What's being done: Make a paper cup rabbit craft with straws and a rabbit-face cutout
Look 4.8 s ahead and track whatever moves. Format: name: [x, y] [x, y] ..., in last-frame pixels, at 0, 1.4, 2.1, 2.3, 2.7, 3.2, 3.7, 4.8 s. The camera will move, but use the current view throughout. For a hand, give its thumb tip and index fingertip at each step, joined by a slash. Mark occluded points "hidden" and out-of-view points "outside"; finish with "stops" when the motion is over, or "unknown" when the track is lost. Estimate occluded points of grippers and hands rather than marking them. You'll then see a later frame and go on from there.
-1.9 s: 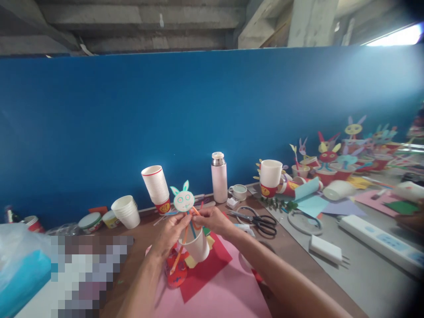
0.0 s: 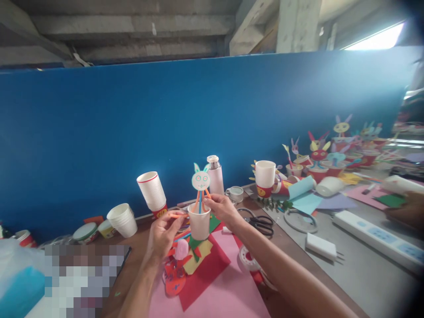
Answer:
white paper cup rabbit with straws: [199, 219] [193, 237] [192, 241] [191, 244] [187, 242] [187, 245] [188, 244] [186, 248]
left hand: [186, 216]/[185, 216] [188, 212]/[190, 208] [188, 214]/[192, 209] [188, 215]/[194, 212] [183, 213]/[188, 207] [185, 215]/[187, 208] [186, 215]/[188, 209] [188, 219]/[191, 212]
right hand: [204, 199]/[200, 204] [194, 215]/[193, 221] [193, 219]/[197, 227] [192, 221]/[197, 228] [195, 209]/[192, 214] [191, 215]/[190, 220] [190, 217]/[190, 219] [190, 218]/[191, 222]

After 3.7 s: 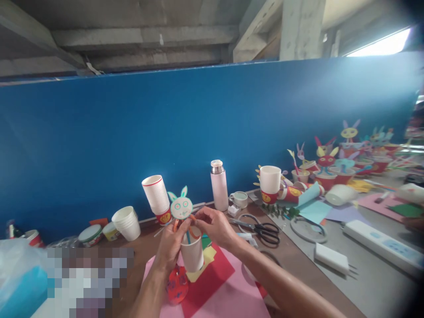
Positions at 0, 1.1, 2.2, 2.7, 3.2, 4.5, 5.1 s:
white paper cup rabbit with straws: [191, 250] [190, 254] [190, 255] [186, 250] [182, 247] [189, 252] [191, 254]
left hand: [191, 220]/[192, 214] [193, 224]/[195, 217] [190, 223]/[193, 218] [184, 218]/[187, 219] [178, 215]/[181, 219] [189, 222]/[190, 222] [191, 221]/[192, 221]
right hand: [195, 222]/[194, 224] [194, 223]/[195, 227] [196, 225]/[194, 223] [200, 217]/[198, 214] [200, 219]/[198, 222] [197, 221]/[194, 224] [193, 227]/[196, 230]

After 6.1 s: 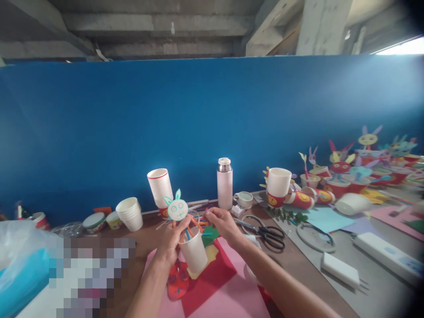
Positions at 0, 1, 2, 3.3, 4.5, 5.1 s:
white paper cup rabbit with straws: [193, 250] [191, 247] [167, 234] [162, 235] [178, 240] [163, 235]
red rabbit-face cutout: [178, 282] [178, 282] [178, 282] [173, 313] [174, 309] [174, 309]
white tape roll: [252, 273] [252, 273] [252, 273] [252, 273] [259, 265] hidden
left hand: [191, 216]/[192, 216] [192, 217]/[192, 217] [164, 207]/[166, 207] [160, 204]/[162, 205] [177, 208]/[180, 211] [160, 205]/[163, 206]
right hand: [206, 212]/[205, 219] [233, 193]/[232, 198] [220, 238]/[217, 242] [196, 297]/[193, 303] [261, 275]/[242, 251] [237, 227]/[225, 211]

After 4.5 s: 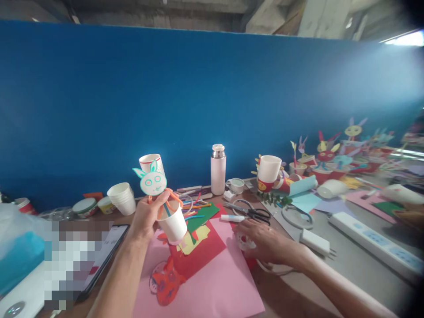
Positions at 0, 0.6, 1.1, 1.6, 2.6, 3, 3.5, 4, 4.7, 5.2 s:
white paper cup rabbit with straws: [172, 221] [157, 216] [152, 216] [156, 216] [171, 221] [183, 225] [186, 229] [191, 227] [195, 225] [198, 219]
pink paper circle: hidden hidden hidden hidden [200, 206] [216, 208] [220, 224] stops
white tape roll: [246, 241] hidden hidden hidden hidden hidden hidden [227, 205] stops
green paper piece: [201, 217] [201, 217] [201, 217] [197, 205] [209, 204] stops
left hand: [171, 192]/[174, 194] [153, 188]/[157, 190] [147, 188]/[149, 189] [152, 186]/[153, 187] [174, 192]/[177, 194] [187, 197]/[190, 199] [191, 200]/[193, 201] [194, 202]/[197, 203] [190, 200]/[197, 196] [186, 204]/[186, 203]
right hand: [248, 251]/[232, 231] [228, 211]/[217, 197] [215, 211]/[209, 207] [216, 217]/[207, 215] [207, 205]/[207, 212] [222, 205]/[221, 211] [226, 218]/[222, 221] [205, 223]/[203, 206] [198, 232]/[198, 211] unknown

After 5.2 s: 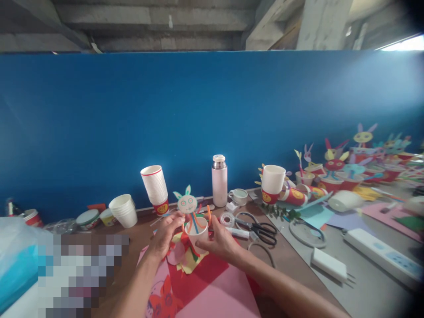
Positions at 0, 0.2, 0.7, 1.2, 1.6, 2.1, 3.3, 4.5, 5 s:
white paper cup rabbit with straws: [197, 235] [198, 234] [198, 225] [178, 222] [162, 219] [169, 227] [180, 223] stops
pink paper circle: [222, 240] [222, 240] [222, 240] [222, 240] [222, 240] [222, 240] [222, 240] [221, 228] [213, 233]

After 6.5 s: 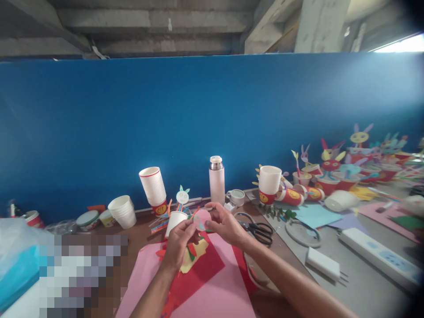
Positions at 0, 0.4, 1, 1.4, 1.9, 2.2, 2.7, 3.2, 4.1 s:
pink paper circle: [202, 219] [202, 221] [197, 221] [199, 229] [199, 222] [201, 222] [201, 226] stops
left hand: [195, 224]/[199, 227] [198, 226]/[199, 233] [197, 225]/[199, 232] [198, 227]/[201, 233] [197, 227]/[199, 233] [198, 228]/[200, 233] [201, 230]/[201, 237] [203, 234]/[205, 239] [202, 232]/[202, 234]

